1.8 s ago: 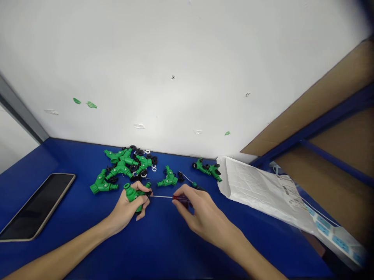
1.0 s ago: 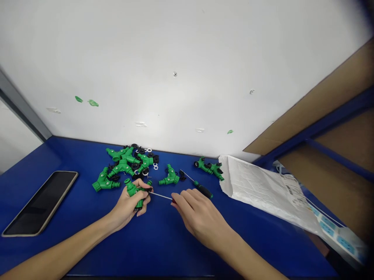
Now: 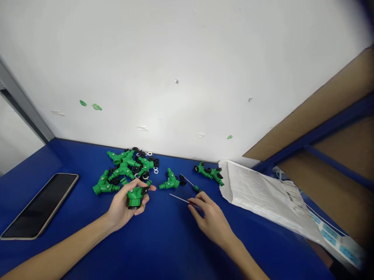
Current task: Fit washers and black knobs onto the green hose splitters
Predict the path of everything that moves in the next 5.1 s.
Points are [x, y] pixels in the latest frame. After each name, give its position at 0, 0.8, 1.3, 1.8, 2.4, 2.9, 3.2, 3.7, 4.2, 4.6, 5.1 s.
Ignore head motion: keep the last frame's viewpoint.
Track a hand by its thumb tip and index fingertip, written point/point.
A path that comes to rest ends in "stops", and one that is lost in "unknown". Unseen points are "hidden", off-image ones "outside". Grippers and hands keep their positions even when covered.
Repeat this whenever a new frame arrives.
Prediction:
green Y hose splitter: [135, 195] [113, 172] [111, 172] [137, 191] [144, 200] [144, 201] [144, 201] [143, 202] [143, 203] [141, 200] [130, 183]
black knob: hidden hidden [138, 177] [142, 183] [149, 193] [148, 194] [148, 195] [148, 195] [148, 198] [147, 197] [141, 191]
left hand: [140, 182]/[144, 185] [111, 158]/[121, 161] [109, 158]/[119, 161] [136, 175]/[145, 178] [145, 182]/[153, 188] [147, 182]/[154, 189] [147, 181]/[154, 194] [147, 184]/[154, 190] [148, 185]/[154, 196] [154, 195]/[152, 200] [138, 176]/[137, 173]
right hand: [191, 203]/[187, 202] [148, 176]/[152, 176] [138, 181]/[138, 181] [157, 191]/[160, 186] [152, 197]/[152, 198] [148, 200]/[145, 193] [149, 199]/[146, 194] [148, 199]/[148, 201] [147, 200]/[148, 206] [147, 202]/[149, 212] [152, 180]/[151, 181]

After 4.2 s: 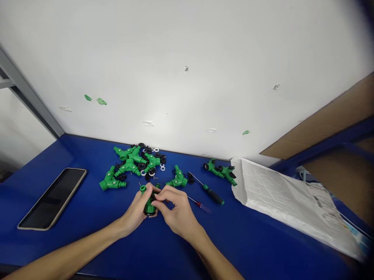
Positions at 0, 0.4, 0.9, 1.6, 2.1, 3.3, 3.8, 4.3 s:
green Y hose splitter: [148, 202] [146, 199] [134, 181] [139, 186] [151, 201] [152, 205] [150, 205] [150, 202]
black knob: [153, 197] [152, 196] [146, 190] [138, 181] [150, 194] stops
left hand: [154, 184]/[160, 195] [159, 194]/[157, 200] [142, 174]/[142, 171] [136, 167]/[147, 176] [149, 179]/[159, 192] [153, 182]/[159, 197] [153, 183]/[158, 198] [151, 182]/[159, 194]
right hand: [153, 200]/[153, 206] [152, 202]/[154, 212] [158, 178]/[157, 178] [167, 177]/[159, 180] [165, 194]/[157, 195] [156, 196]/[153, 199] [155, 198]/[153, 203] [204, 208]/[202, 206]

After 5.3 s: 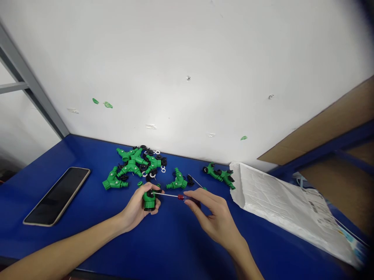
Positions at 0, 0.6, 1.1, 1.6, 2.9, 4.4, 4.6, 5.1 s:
right hand: [188, 201]/[182, 196] [187, 199]/[182, 194] [185, 198]/[180, 197] [183, 203]/[179, 205] [179, 199]/[178, 201] [176, 200]/[176, 209] [179, 205]/[176, 201] [177, 204]/[177, 200]

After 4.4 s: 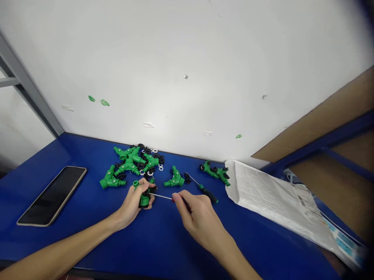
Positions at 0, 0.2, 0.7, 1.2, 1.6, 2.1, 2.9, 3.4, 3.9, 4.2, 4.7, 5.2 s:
green Y hose splitter: [144, 198] [144, 198] [144, 198] [144, 195] [144, 194] [147, 191] [141, 190] [142, 193] stops
black knob: [146, 192] [147, 191] [147, 192] [146, 191] [146, 191] [147, 187] [143, 185] [145, 190] [144, 188] [144, 192] stops
right hand: [174, 196]/[174, 205] [176, 201]/[174, 197] [175, 200]/[175, 197] [172, 201]/[172, 206] [173, 205]/[166, 199] [172, 196]/[169, 195] [169, 196]/[167, 191] [167, 200]/[166, 208] [170, 198]/[167, 197] [168, 199]/[169, 211] [168, 201]/[167, 196] [166, 193]/[169, 208]

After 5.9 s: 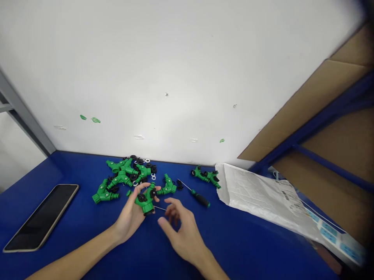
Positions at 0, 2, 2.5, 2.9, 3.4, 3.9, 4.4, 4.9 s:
green Y hose splitter: [146, 200] [209, 179] stops
green Y hose splitter: [168, 186] [168, 186] [168, 186] [168, 187] [147, 176] [141, 175] [141, 180] [129, 171]
left hand: [139, 186]/[150, 185] [164, 195]/[164, 191] [161, 190]/[163, 191] [163, 192]/[164, 192] [139, 182]/[138, 178] [136, 188]/[140, 172] [135, 195]/[140, 175] [125, 178]/[120, 182]

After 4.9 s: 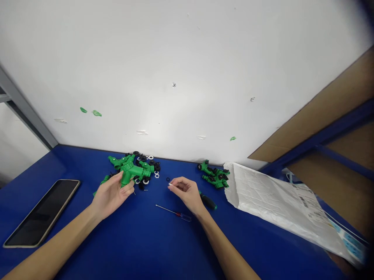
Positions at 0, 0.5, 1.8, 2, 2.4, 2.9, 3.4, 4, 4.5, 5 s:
green Y hose splitter: [130, 170] [147, 204] [149, 214] [149, 214] [150, 215] [151, 221] [150, 217] [144, 209] [149, 216] [148, 216]
white washer: [170, 185] [162, 197] [157, 211] [155, 211] [157, 212] [157, 219] [154, 214] [149, 207] [153, 218] [151, 218]
left hand: [126, 177]/[121, 181] [152, 208]/[157, 203] [153, 219]/[162, 209] [153, 220]/[162, 210] [154, 220]/[160, 212] [155, 229]/[161, 225] [152, 223]/[158, 218] [147, 215]/[155, 202] [148, 220]/[158, 206] [149, 221]/[159, 208]
right hand: [169, 187]/[173, 187] [161, 204]/[162, 202] [154, 206]/[156, 206] [152, 208]/[156, 209] [154, 215]/[156, 209] [153, 225]/[158, 215] [149, 219]/[155, 210] [151, 209]/[149, 202] [155, 218]/[153, 211] [148, 218]/[153, 210]

